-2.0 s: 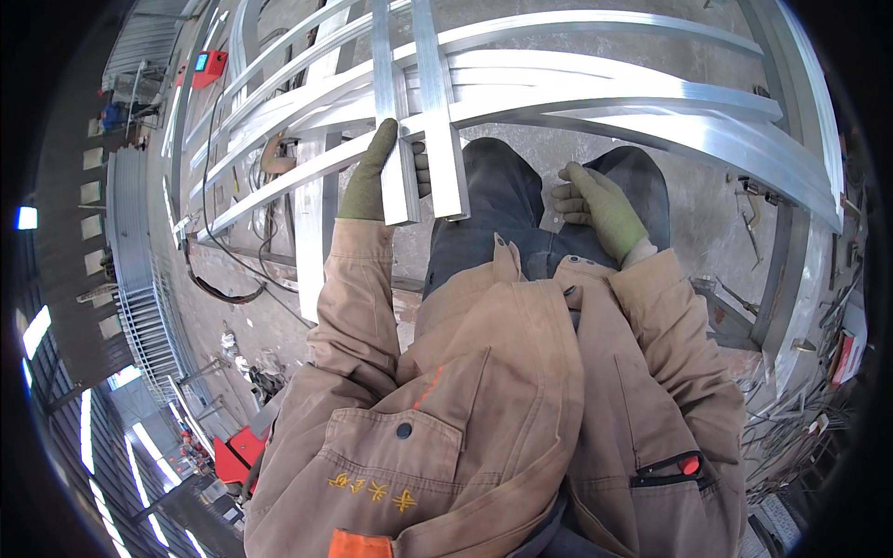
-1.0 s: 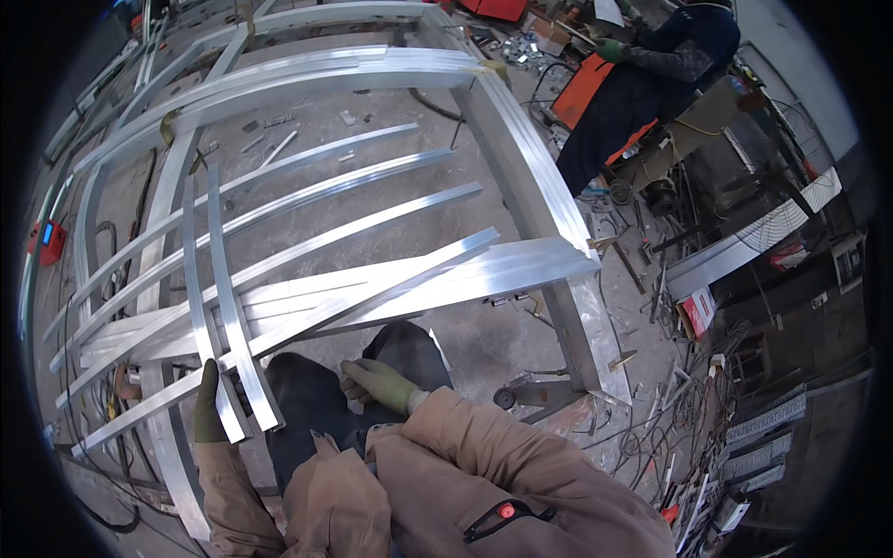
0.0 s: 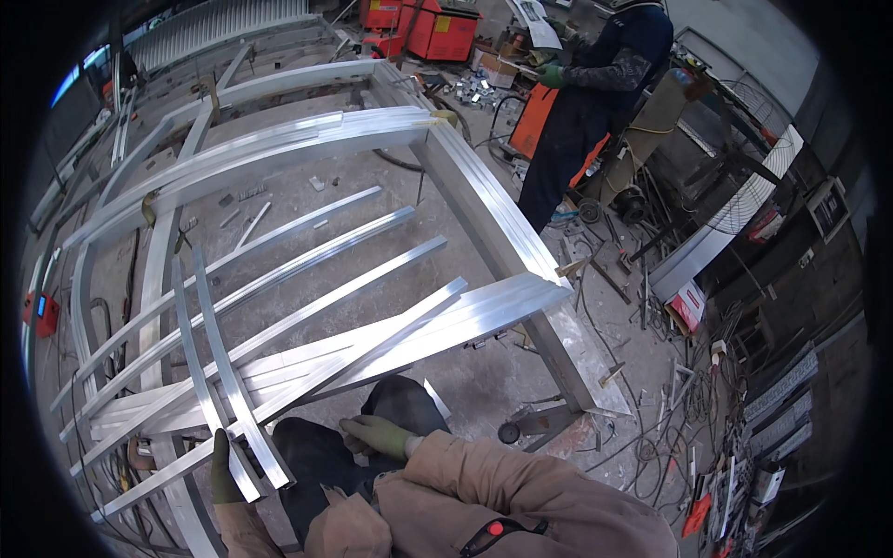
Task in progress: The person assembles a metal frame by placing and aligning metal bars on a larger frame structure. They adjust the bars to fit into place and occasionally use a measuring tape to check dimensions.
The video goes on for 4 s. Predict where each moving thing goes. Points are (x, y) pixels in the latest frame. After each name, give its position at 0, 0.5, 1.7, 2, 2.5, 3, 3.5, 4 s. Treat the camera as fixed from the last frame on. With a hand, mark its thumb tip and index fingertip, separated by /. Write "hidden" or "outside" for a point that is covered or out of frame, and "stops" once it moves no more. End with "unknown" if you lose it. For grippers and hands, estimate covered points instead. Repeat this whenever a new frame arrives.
short aluminum crossbar: (193, 371) (191, 373) (191, 371) (191, 371) (203, 380) (202, 385) (200, 389) (204, 383)
long thin aluminum bar: (276, 405) (273, 406) (273, 406) (272, 406) (251, 420) (238, 430) (233, 432) (230, 436)
long thin aluminum bar: (244, 347) (242, 348) (243, 351) (244, 350) (222, 363) (206, 373) (202, 377) (195, 379)
long thin aluminum bar: (223, 303) (221, 304) (220, 306) (220, 305) (201, 316) (184, 331) (179, 338) (174, 339)
long thin aluminum bar: (204, 272) (202, 273) (198, 275) (199, 275) (181, 287) (169, 302) (164, 311) (155, 310)
left hand: (215, 428)/(241, 436) (216, 429)/(241, 438) (217, 430)/(241, 437) (219, 428)/(242, 438) (223, 429)/(240, 427) (225, 431)/(249, 432) (223, 432)/(249, 429) (234, 430)/(256, 432)
right hand: (340, 420)/(341, 433) (339, 420)/(340, 433) (339, 420)/(343, 435) (341, 421)/(343, 437) (348, 420)/(349, 432) (349, 420)/(352, 431) (311, 426)/(316, 427) (253, 448)/(255, 449)

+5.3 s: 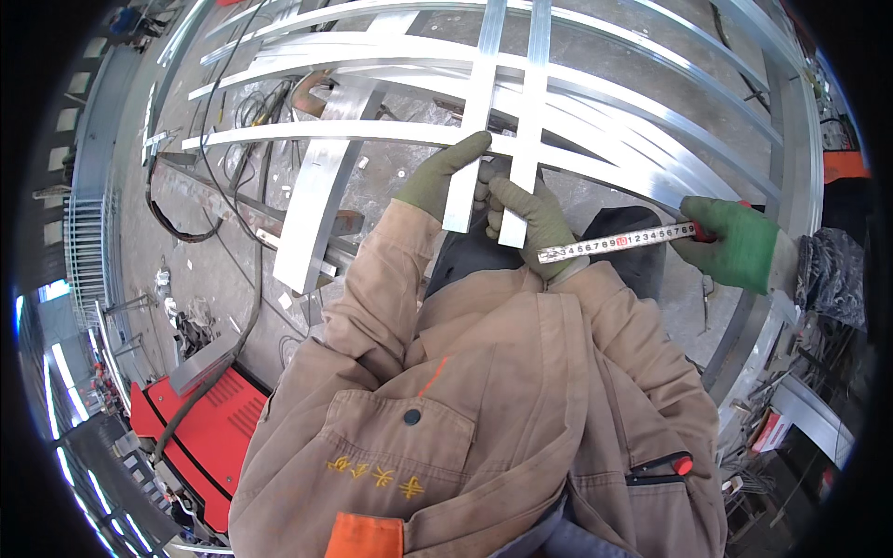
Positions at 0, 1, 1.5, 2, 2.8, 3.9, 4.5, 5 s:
short aluminum crossbar: (481, 81) (486, 58) (491, 53) (494, 50) (486, 51) (475, 51) (504, 50) (671, 19)
short aluminum crossbar: (533, 95) (537, 67) (547, 63) (554, 61) (549, 54) (545, 55) (575, 54) (750, 37)
long thin aluminum bar: (453, 137) (468, 137) (470, 136) (450, 128) (428, 128) (442, 138) (449, 152) (535, 171)
long thin aluminum bar: (467, 56) (479, 53) (489, 52) (450, 50) (428, 50) (457, 48) (445, 60) (515, 35)
long thin aluminum bar: (481, 3) outside outside outside outside outside outside outside
long thin aluminum bar: (649, 11) outside outside outside outside outside outside outside
left hand: (482, 133)/(498, 151) (480, 126)/(502, 162) (478, 129)/(499, 150) (491, 125)/(507, 153) (496, 121)/(512, 139) (478, 133)/(489, 144) (529, 138)/(548, 167) (726, 184)/(728, 238)
right hand: (496, 177)/(483, 179) (509, 160)/(490, 175) (521, 163)/(507, 174) (543, 160)/(522, 177) (549, 157)/(527, 173) (528, 168)/(508, 183) (594, 177)/(568, 192) (779, 236)/(746, 230)

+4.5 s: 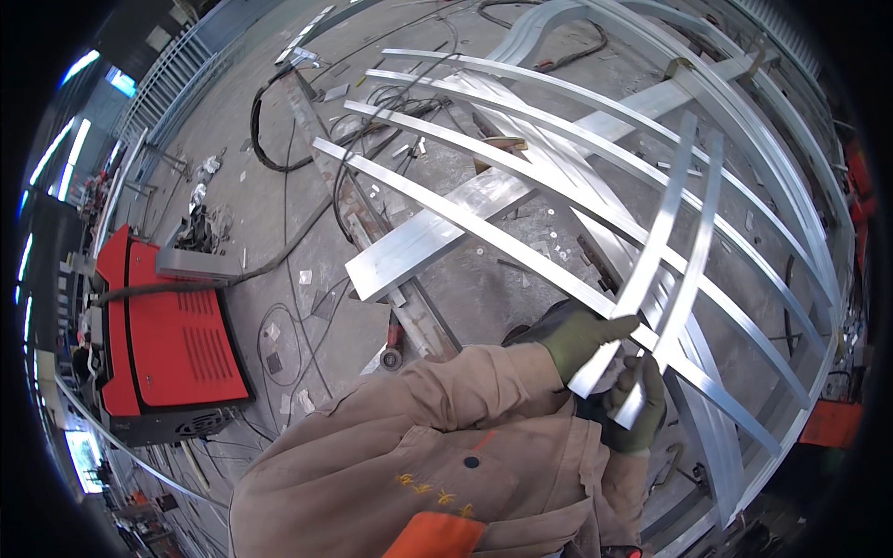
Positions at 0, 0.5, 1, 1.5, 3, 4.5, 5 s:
short aluminum crossbar: (657, 244) (766, 296) (835, 382) (781, 317) (645, 168) (637, 175) (649, 176)
short aluminum crossbar: (694, 272) (803, 313) (847, 397) (780, 345) (655, 212) (636, 222) (654, 219)
long thin aluminum bar: (572, 286) (626, 344) (673, 383) (729, 337) (666, 223) (652, 274) (676, 284)
long thin aluminum bar: (614, 219) (673, 241) (735, 274) (758, 255) (661, 190) (663, 225) (671, 227)
long thin aluminum bar: (642, 167) (697, 155) (771, 191) (798, 217) (692, 157) (707, 205) (716, 210)
long thin aluminum bar: (663, 133) (711, 100) (784, 132) (818, 186) (712, 136) (736, 191) (741, 190)
left hand: (635, 316)/(631, 340) (737, 407)/(719, 439) (767, 503)/(747, 505) (736, 375)/(713, 390) (578, 236)/(558, 226) (551, 245)/(537, 239) (561, 245)/(552, 243)
right hand: (654, 362)/(630, 362) (750, 449)/(730, 438) (752, 544)/(758, 517) (718, 414)/(701, 405) (602, 240)/(588, 245) (635, 355)/(619, 351) (582, 247)/(581, 244)

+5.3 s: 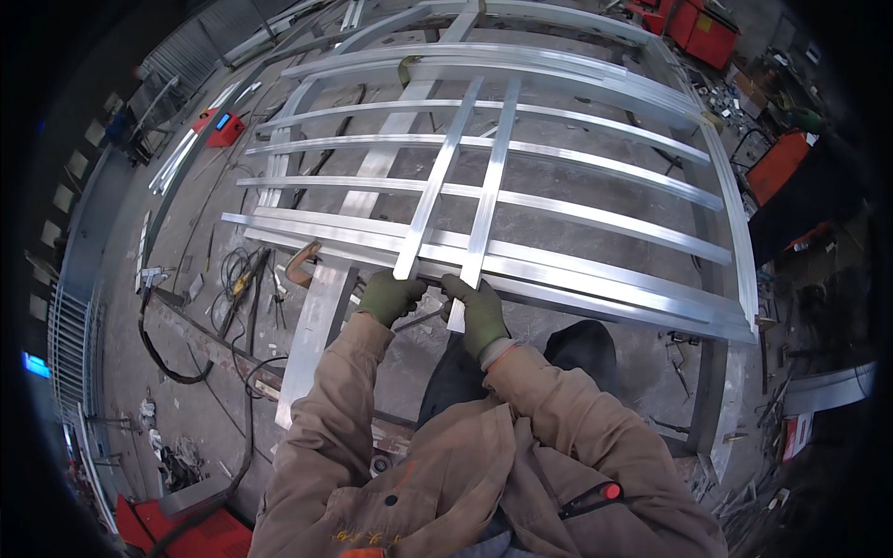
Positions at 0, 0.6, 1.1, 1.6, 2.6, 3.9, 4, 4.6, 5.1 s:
short aluminum crossbar: (490, 195) (512, 190) (517, 193) (539, 202) (585, 212) (628, 219) (633, 221) (636, 219) (646, 222)
long thin aluminum bar: (453, 255) (471, 247) (486, 259) stops
long thin aluminum bar: (474, 193) (493, 183) (497, 192) stops
long thin aluminum bar: (486, 142) (500, 132) (499, 141) stops
long thin aluminum bar: (491, 105) (507, 94) (505, 104) stops
left hand: (424, 285)/(418, 290) (441, 280)/(438, 287) (442, 284)/(441, 288) (440, 281)/(433, 287) (450, 286)/(434, 290) (431, 282)/(426, 289) (433, 283)/(428, 288) (430, 282)/(425, 284) (425, 281)/(419, 285)
right hand: (449, 277)/(448, 278) (479, 269)/(481, 275) (487, 266)/(488, 274) (513, 272)/(509, 282) (578, 292)/(567, 294) (623, 301)/(606, 307) (630, 304)/(612, 310) (638, 300)/(617, 306) (648, 300)/(627, 307)

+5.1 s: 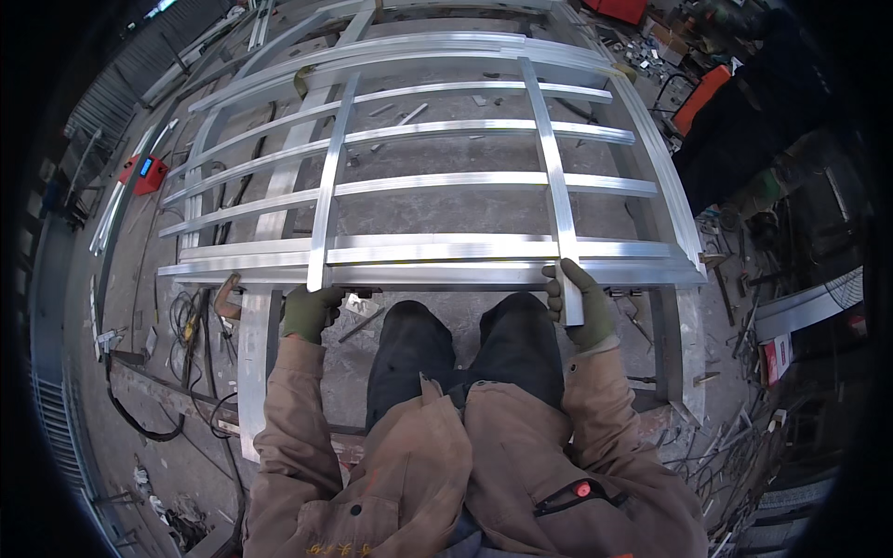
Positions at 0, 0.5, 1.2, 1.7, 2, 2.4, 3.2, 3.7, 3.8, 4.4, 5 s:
short aluminum crossbar: (328, 179) (326, 180) (324, 178) (323, 178) (324, 178) (324, 180) (320, 184) (312, 189) (311, 191) (309, 182) (308, 182)
short aluminum crossbar: (555, 181) (569, 184) (579, 186) (588, 188) (594, 192) (600, 194) (589, 183) (588, 185) (588, 186) (615, 205) (640, 202)
left hand: (339, 289)/(335, 294) (337, 291)/(333, 295) (333, 290)/(329, 294) (331, 292)/(328, 295) (329, 292)/(327, 294) (330, 292)/(327, 293) (331, 291)/(327, 299) (326, 292)/(319, 299) (318, 293)/(316, 299) (307, 297)/(303, 297) (304, 296)/(301, 295)
right hand: (568, 261)/(548, 272) (577, 263)/(557, 276) (589, 262)/(566, 273) (599, 265)/(576, 276) (601, 267)/(578, 278) (608, 267)/(585, 279) (619, 264)/(596, 276) (622, 271)/(598, 279) (619, 266)/(595, 276) (631, 278)/(606, 286) (652, 279)/(627, 286)

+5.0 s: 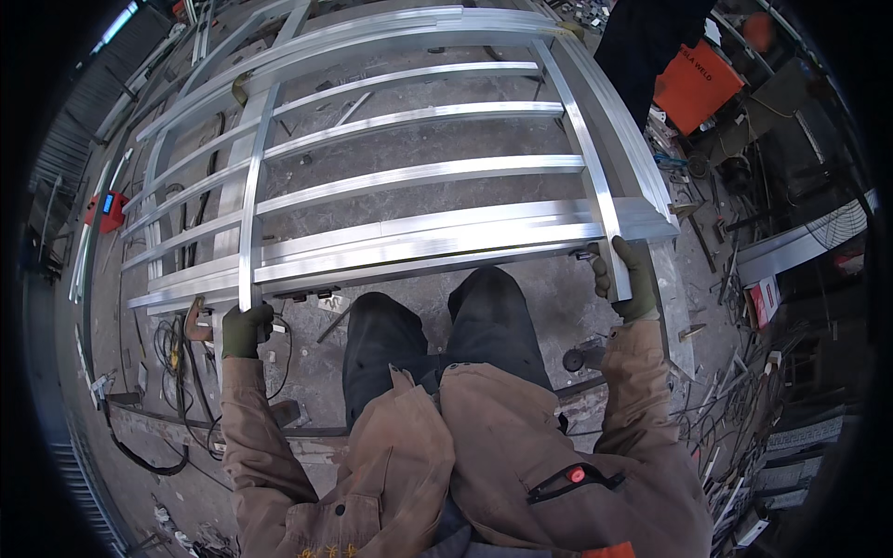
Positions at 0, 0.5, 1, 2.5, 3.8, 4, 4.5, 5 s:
short aluminum crossbar: (251, 191) (250, 188) (245, 191) (182, 202) (169, 234) (173, 229) (166, 233) (166, 233)
short aluminum crossbar: (592, 159) (599, 161) (638, 167) (641, 186) stops
long thin aluminum bar: (349, 258) (349, 258) (349, 258) (250, 254) (215, 269) (217, 269) (207, 282) (252, 270)
left hand: (266, 307)/(264, 306) (262, 306)/(261, 304) (262, 305)/(260, 305) (180, 301)/(179, 303) (168, 314)/(158, 315) (167, 314)/(155, 314) (194, 371)/(172, 373) (289, 364)/(267, 348)
right hand: (618, 238)/(593, 247) (625, 240)/(600, 250) (652, 242)/(631, 248) (420, 262)/(422, 236) (345, 266)/(351, 239) (344, 275)/(350, 248) (354, 279)/(352, 252) (517, 236)/(531, 215)

